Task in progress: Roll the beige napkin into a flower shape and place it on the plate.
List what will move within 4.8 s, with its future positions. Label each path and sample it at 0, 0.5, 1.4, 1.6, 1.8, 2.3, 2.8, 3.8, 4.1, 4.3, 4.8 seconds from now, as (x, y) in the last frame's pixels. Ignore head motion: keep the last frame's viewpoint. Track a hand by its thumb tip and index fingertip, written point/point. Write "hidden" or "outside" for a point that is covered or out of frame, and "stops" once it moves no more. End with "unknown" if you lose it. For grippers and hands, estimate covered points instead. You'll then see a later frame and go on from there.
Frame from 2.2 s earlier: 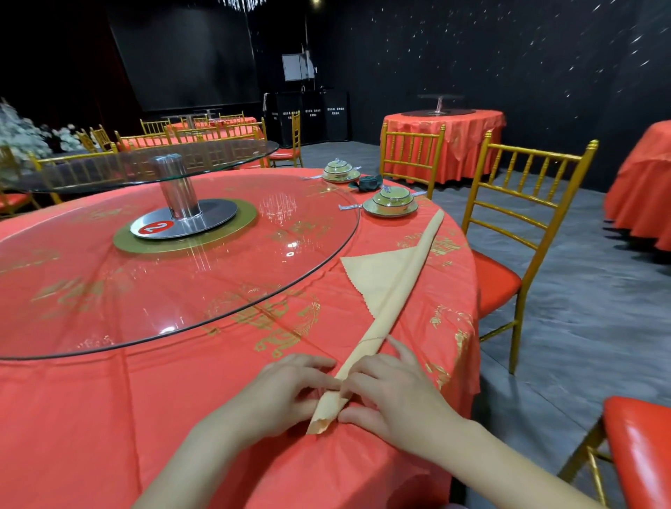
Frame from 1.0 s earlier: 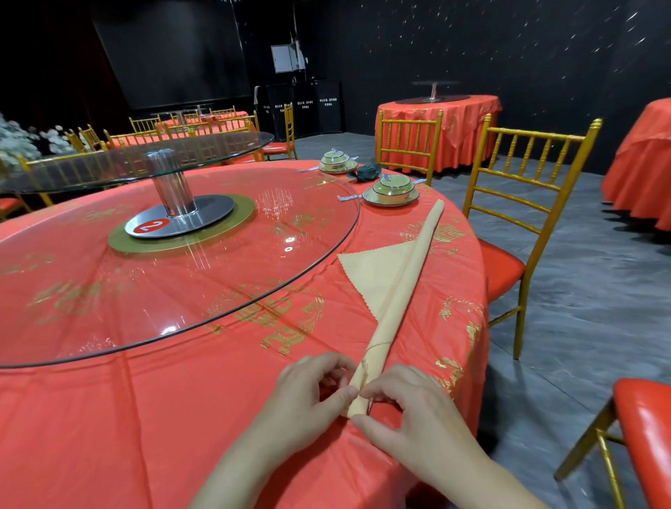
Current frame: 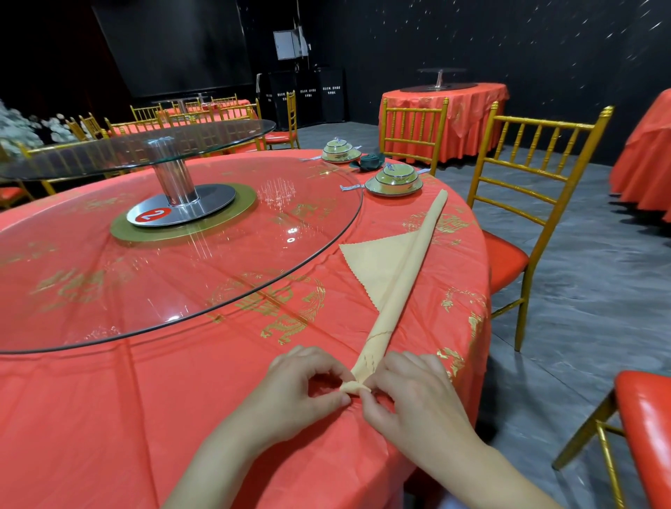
beige cloth napkin: (396, 287) (395, 290) (396, 295) (396, 297) (393, 297) (395, 293) (410, 299) (411, 301) (411, 299) (410, 299) (409, 292)
left hand: (357, 402)/(359, 377) (357, 383)/(352, 392) (376, 395)/(368, 385) (377, 387)/(370, 386) (377, 381)/(367, 380) (379, 398)/(380, 366) (398, 405)/(401, 398) (409, 403)/(406, 390) (400, 370)/(402, 371) (399, 360)/(400, 355) (409, 357)/(401, 351)
right hand: (361, 389)/(371, 402) (366, 407)/(368, 387) (384, 400)/(385, 403) (387, 394)/(389, 387) (382, 408)/(389, 388) (387, 396)/(392, 394) (416, 404)/(403, 390) (416, 406)/(407, 395) (412, 399)/(411, 376) (417, 391)/(406, 364) (419, 358)/(406, 341)

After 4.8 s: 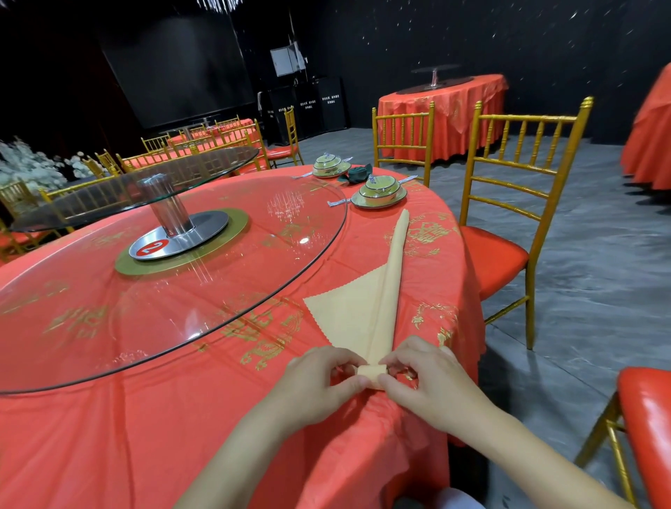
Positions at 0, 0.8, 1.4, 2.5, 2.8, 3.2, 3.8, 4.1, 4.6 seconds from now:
beige cloth napkin: (370, 312) (374, 301) (368, 313) (370, 298) (373, 294) (374, 292) (385, 312) (387, 346) (384, 338)
left hand: (370, 376)/(369, 368) (381, 369)/(380, 335) (385, 383)/(386, 363) (387, 343)/(387, 327) (389, 335)/(384, 315) (388, 330)/(387, 311) (396, 321)/(390, 319) (390, 344)/(390, 345) (398, 362)/(389, 339)
right hand: (375, 378)/(370, 359) (388, 358)/(378, 340) (395, 372)/(384, 354) (392, 357)/(386, 335) (390, 339)/(386, 325) (390, 324)/(386, 306) (399, 342)/(394, 316) (404, 370)/(397, 345) (397, 359)/(393, 342)

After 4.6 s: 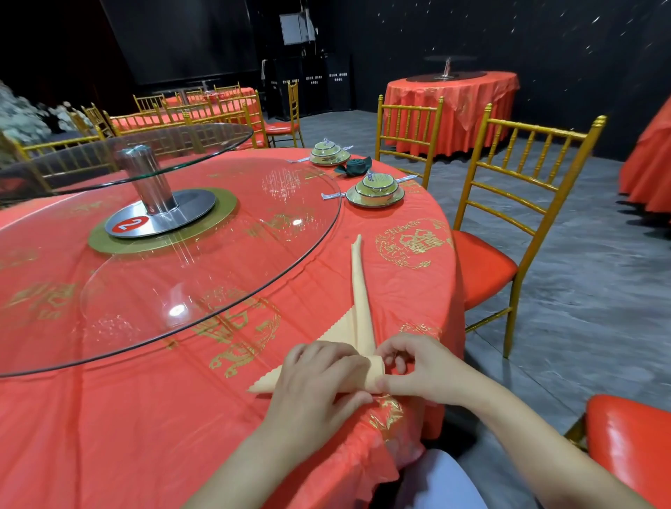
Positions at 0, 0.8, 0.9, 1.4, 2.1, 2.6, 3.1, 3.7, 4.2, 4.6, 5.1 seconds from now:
beige cloth napkin: (362, 361) (358, 347) (361, 343) (360, 334) (353, 378) (353, 365) (357, 350) (362, 324) (362, 313) (364, 301) (369, 289)
left hand: (373, 391)/(367, 363) (370, 371)/(368, 337) (368, 364)/(368, 333) (367, 349)/(365, 318) (365, 395)/(361, 366) (358, 390)/(351, 358) (362, 356)/(361, 328) (364, 342)/(364, 308) (367, 328)/(363, 300) (370, 305)/(370, 284) (371, 302)/(368, 281)
right hand: (373, 384)/(370, 364) (366, 343)/(368, 336) (366, 337)/(367, 332) (366, 361)/(368, 327) (364, 411)/(359, 373) (361, 365)/(359, 350) (360, 378)/(362, 337) (363, 337)/(368, 313) (369, 308)/(368, 305) (378, 288)/(370, 284) (382, 280)/(375, 280)

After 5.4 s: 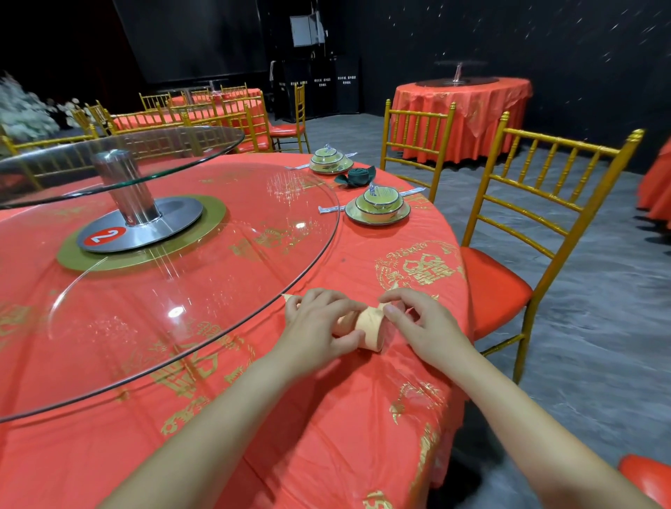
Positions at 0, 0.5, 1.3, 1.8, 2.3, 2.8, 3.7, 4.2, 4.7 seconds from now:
beige cloth napkin: (366, 326) (372, 311) (382, 296) (378, 291) (270, 387) (124, 469) (124, 468) (137, 471) (154, 470)
left hand: (368, 332)/(371, 304) (365, 320)/(369, 311) (386, 310)/(391, 275) (393, 311)/(387, 276) (276, 358)/(304, 331) (99, 397)/(102, 374) (115, 407)/(100, 392) (94, 418)/(103, 425) (107, 414)/(110, 428)
right hand: (381, 312)/(374, 307) (384, 296)/(378, 299) (391, 274)/(391, 284) (406, 265)/(387, 277) (281, 362)/(263, 318) (102, 437)/(147, 376) (82, 434)/(146, 373) (99, 421)/(146, 385) (124, 426)/(148, 383)

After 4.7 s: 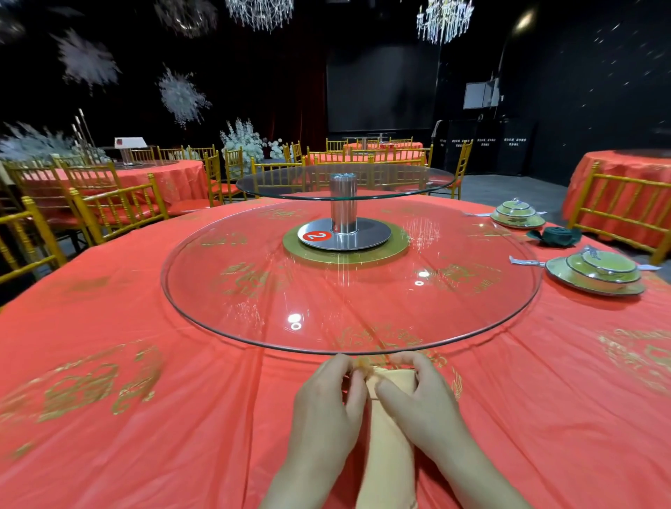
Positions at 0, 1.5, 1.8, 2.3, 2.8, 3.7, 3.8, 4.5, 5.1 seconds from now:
beige cloth napkin: (389, 441) (401, 457) (384, 460) (387, 473) (360, 373) (407, 424) (411, 426) (417, 434) (426, 432)
left hand: (358, 373)/(356, 385) (366, 386)/(364, 391) (360, 388)/(359, 387) (374, 398)/(370, 401) (418, 423)/(384, 347) (437, 437)/(422, 380) (437, 435)/(424, 375) (442, 446)/(431, 392) (456, 461)/(428, 407)
right hand: (381, 388)/(385, 361) (391, 379)/(375, 361) (382, 391)/(367, 355) (381, 383)/(375, 378) (416, 352)/(411, 354) (424, 420)/(417, 405) (427, 427)/(410, 400) (433, 408)/(442, 408) (442, 424)/(447, 397)

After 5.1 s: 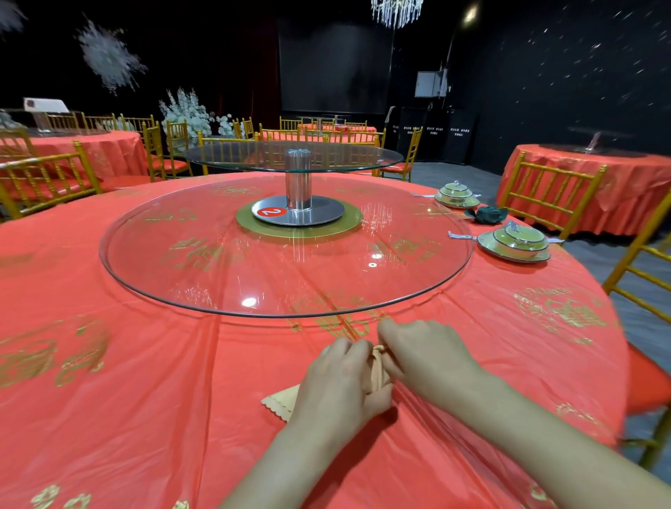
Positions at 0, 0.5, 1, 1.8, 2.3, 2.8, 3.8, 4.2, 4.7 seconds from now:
beige cloth napkin: (372, 374) (372, 375) (368, 376) (370, 376) (374, 378) (372, 379) (383, 372) (376, 361) (389, 371)
left hand: (395, 391)/(374, 354) (398, 390)/(383, 346) (393, 391)/(382, 348) (395, 393)/(386, 348) (396, 398)/(385, 357) (394, 399)/(382, 356) (395, 379)/(382, 333) (329, 288)/(363, 334) (367, 305)/(377, 312)
right hand: (386, 367)/(390, 343) (392, 366)/(392, 365) (390, 365)/(397, 364) (391, 369)/(383, 367) (390, 348)/(386, 342) (388, 362)/(384, 359) (377, 417)/(383, 336) (364, 418)/(382, 393) (396, 339)/(396, 330)

